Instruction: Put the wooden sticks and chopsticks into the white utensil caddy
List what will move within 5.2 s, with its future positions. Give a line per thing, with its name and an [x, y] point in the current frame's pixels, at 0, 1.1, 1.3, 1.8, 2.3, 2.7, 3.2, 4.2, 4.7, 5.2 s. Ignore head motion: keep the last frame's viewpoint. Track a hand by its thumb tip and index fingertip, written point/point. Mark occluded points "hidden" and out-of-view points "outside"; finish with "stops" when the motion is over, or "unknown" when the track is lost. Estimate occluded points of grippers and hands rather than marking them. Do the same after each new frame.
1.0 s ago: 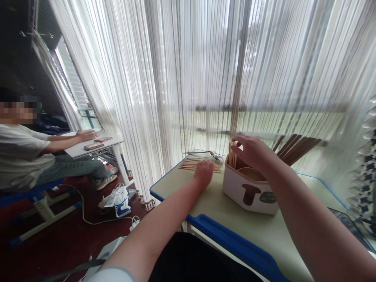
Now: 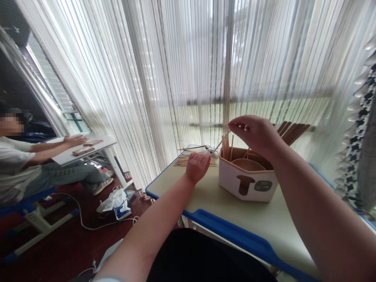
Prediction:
light wooden chopstick: [217, 147] [235, 143] [233, 149] [234, 150] [234, 150] [232, 147] hidden hidden hidden hidden
light wooden chopstick: hidden hidden hidden hidden hidden hidden hidden [219, 144] [249, 135] [249, 135]
left hand: [210, 160]/[210, 157] [206, 168]/[205, 163] [206, 168]/[204, 167] [205, 166]/[205, 164] [206, 167]/[205, 167] [205, 167]/[206, 168] [205, 167]/[204, 167] [205, 158]/[204, 157] [202, 165]/[202, 165] [204, 165]/[203, 165]
right hand: [232, 127]/[227, 127] [237, 132]/[234, 120] [237, 139]/[235, 140] [231, 137]/[227, 136] [240, 140]/[230, 135] [233, 130]/[231, 128] [227, 135]/[225, 134] [234, 129]/[231, 130] [277, 107]/[266, 106] [265, 109]/[258, 104]

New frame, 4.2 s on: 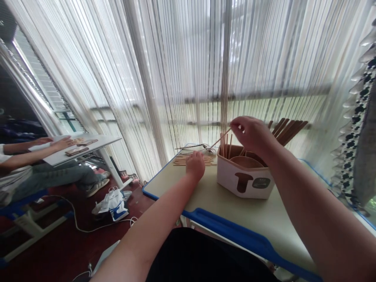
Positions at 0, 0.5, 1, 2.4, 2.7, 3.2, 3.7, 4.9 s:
light wooden chopstick: [217, 143] [248, 132] [248, 133] hidden hidden hidden hidden hidden
light wooden chopstick: hidden hidden hidden [184, 171] [185, 168] [195, 163] [205, 157] [214, 157]
left hand: [203, 157]/[202, 155] [200, 164]/[200, 164] [202, 164]/[201, 164] [207, 169]/[206, 169] [208, 162]/[206, 162] [211, 163]/[213, 161] [208, 160]/[212, 157] [213, 163]/[214, 160]
right hand: [232, 127]/[229, 127] [275, 104]/[264, 103] [264, 106]/[256, 101] [234, 160]/[234, 152] [226, 169]/[222, 162] [226, 166]/[223, 160] [227, 167]/[223, 161] [237, 159]/[234, 155]

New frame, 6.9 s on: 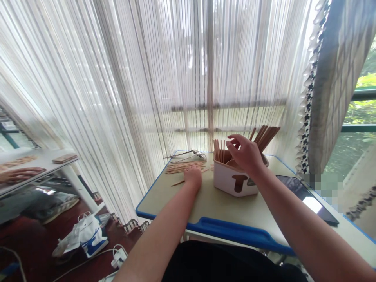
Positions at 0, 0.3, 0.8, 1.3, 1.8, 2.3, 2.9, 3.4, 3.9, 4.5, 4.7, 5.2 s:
light wooden chopstick: [188, 179] [186, 178] [191, 170] [195, 166] [204, 163] [214, 157] [217, 157] [269, 145] [225, 150] hidden hidden hidden
left hand: [200, 171]/[199, 171] [199, 171]/[197, 170] [200, 164]/[202, 162] [197, 163]/[200, 157] [202, 165]/[205, 158] [202, 164]/[203, 163] [208, 169]/[208, 167] [202, 171]/[199, 170] [200, 173]/[196, 172] [198, 169]/[197, 168] stops
right hand: [229, 143]/[227, 138] [233, 149]/[232, 144] [223, 161]/[221, 156] [223, 162]/[220, 158] [219, 164]/[214, 159] [232, 152]/[232, 148] [224, 157]/[223, 157] [270, 146]/[263, 146] [227, 154]/[225, 154] [219, 156]/[220, 157] [217, 159]/[214, 155] [215, 166]/[215, 157]

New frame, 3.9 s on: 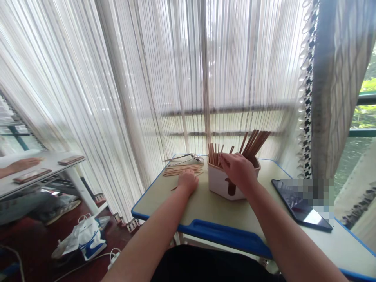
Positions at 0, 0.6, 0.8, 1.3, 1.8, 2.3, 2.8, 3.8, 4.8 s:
light wooden chopstick: hidden [184, 180] [184, 180] [185, 181] [186, 174] [189, 167] [202, 167] [207, 166] [234, 153]
left hand: [197, 177]/[193, 176] [195, 173]/[195, 173] [196, 174]/[195, 174] [195, 173]/[194, 173] [191, 171]/[194, 168] [192, 167]/[194, 166] [199, 171]/[199, 164] [198, 171]/[199, 169] [196, 176]/[195, 175]
right hand: [221, 159]/[221, 159] [214, 161]/[215, 162] [211, 164]/[209, 160] [209, 171]/[209, 161] [210, 172]/[208, 167] [211, 169]/[209, 162] [217, 165]/[214, 162] [210, 170]/[207, 165] [232, 156]/[240, 140]

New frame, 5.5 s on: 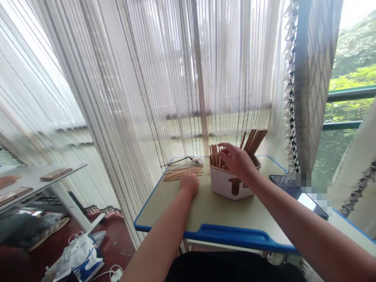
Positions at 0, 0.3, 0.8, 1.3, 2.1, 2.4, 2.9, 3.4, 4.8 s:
right hand: [221, 154]/[217, 146] [217, 153]/[212, 149] [211, 158]/[213, 141] [207, 153]/[214, 139] [205, 148]/[205, 150] [201, 157]/[202, 154] [201, 158]/[205, 146] [208, 196]/[204, 191] [231, 181]/[233, 179]

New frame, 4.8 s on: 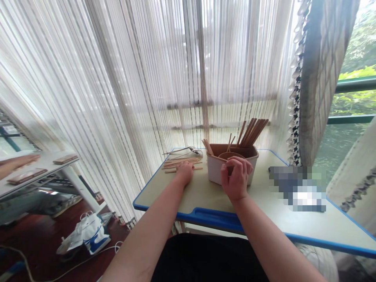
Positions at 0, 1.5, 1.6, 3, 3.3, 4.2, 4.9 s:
light wooden chopstick: [186, 168] [191, 161] [194, 161] [225, 151] [233, 125] [207, 147] [207, 149]
left hand: [192, 168]/[194, 169] [192, 161]/[195, 158] [193, 163]/[196, 160] [195, 166]/[194, 161] [193, 167]/[190, 165] [191, 166]/[191, 167] [192, 167]/[191, 167]
right hand: [225, 167]/[227, 165] [214, 172]/[214, 170] [214, 171]/[212, 167] [230, 152]/[228, 152] [244, 119]/[239, 123] [205, 139]/[205, 141] [204, 141]/[206, 143]

